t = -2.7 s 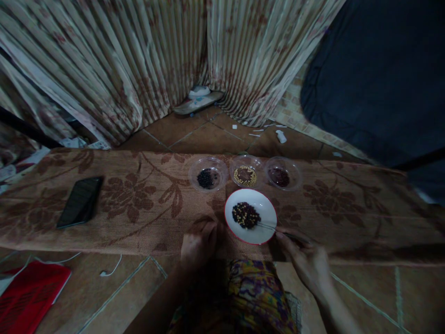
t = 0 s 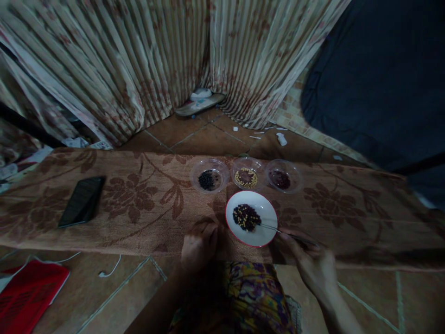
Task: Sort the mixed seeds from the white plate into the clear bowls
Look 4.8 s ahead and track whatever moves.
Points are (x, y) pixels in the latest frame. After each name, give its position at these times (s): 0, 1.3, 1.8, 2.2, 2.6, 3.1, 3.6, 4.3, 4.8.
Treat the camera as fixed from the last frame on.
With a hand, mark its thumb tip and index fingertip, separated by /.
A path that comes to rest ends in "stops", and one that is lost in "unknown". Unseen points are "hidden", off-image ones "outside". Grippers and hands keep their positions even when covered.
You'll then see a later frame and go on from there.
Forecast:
pair of metal chopsticks: (284, 233) (280, 239) (276, 238) (274, 237) (275, 227) (258, 186) (286, 227) (282, 229) (282, 228)
right hand: (282, 234)/(280, 232) (274, 240)/(269, 236) (268, 237)/(263, 236) (267, 235)/(264, 233) (275, 227)/(271, 225) (249, 185)/(247, 184) (283, 228)/(279, 225) (278, 230)/(274, 227) (278, 230)/(274, 227)

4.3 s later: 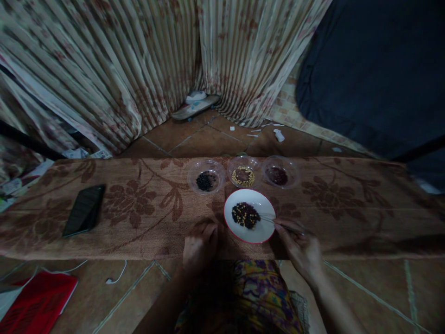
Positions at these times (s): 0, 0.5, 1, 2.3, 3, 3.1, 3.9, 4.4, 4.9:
right hand: (277, 226)/(273, 223) (277, 226)/(273, 224) (281, 214)/(277, 213) (273, 226)/(271, 225) stops

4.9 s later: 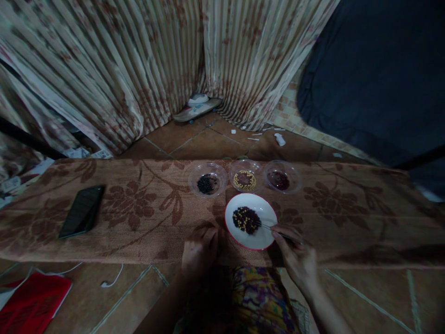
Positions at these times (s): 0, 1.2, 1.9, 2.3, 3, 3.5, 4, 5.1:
pair of metal chopsticks: (281, 234) (282, 234) (302, 200) (288, 233) (283, 230) stops
right hand: (275, 232)/(271, 231) (277, 232)/(273, 231) (294, 198)/(291, 197) (282, 233)/(277, 229) (279, 231)/(275, 228) (275, 232)/(270, 229) (279, 232)/(274, 229) (278, 234)/(273, 231)

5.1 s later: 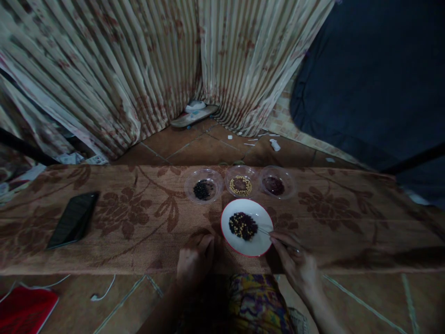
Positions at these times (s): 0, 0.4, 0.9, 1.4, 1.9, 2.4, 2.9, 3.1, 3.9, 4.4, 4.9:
pair of metal chopsticks: (277, 239) (276, 240) (292, 229) (317, 206) (284, 241) (280, 238) (279, 239) (280, 239) (277, 238) (278, 239) (285, 233)
right hand: (274, 240)/(269, 237) (272, 239)/(266, 237) (290, 227)/(288, 227) (311, 204)/(309, 205) (281, 243)/(275, 238) (277, 240)/(271, 237) (276, 241)/(271, 238) (276, 240)/(271, 237) (274, 239)/(269, 236) (275, 240)/(269, 237) (284, 234)/(278, 231)

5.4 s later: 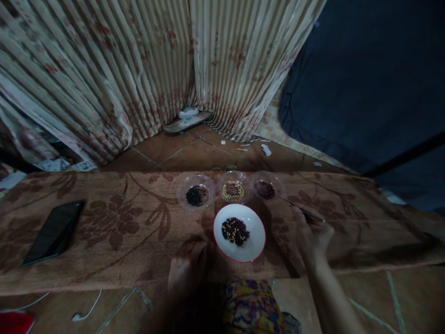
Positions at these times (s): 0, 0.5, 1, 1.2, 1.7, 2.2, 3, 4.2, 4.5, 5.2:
pair of metal chopsticks: (300, 208) (275, 242) (272, 242) (273, 242) (272, 242) (273, 242) (291, 221) (264, 242) (263, 241) hidden
right hand: (294, 208)/(293, 207) (272, 246)/(267, 242) (270, 245)/(265, 242) (270, 245)/(265, 241) (269, 244)/(263, 241) (270, 245)/(265, 241) (284, 220)/(281, 220) (258, 242)/(252, 240) (257, 241)/(252, 240) unknown

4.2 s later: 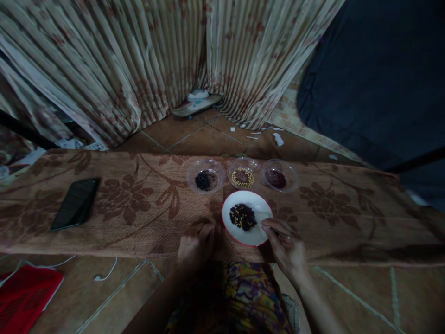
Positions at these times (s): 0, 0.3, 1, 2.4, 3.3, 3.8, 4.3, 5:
pair of metal chopsticks: (272, 228) (272, 228) hidden (267, 231) (265, 231) (264, 232) (278, 224) (292, 229)

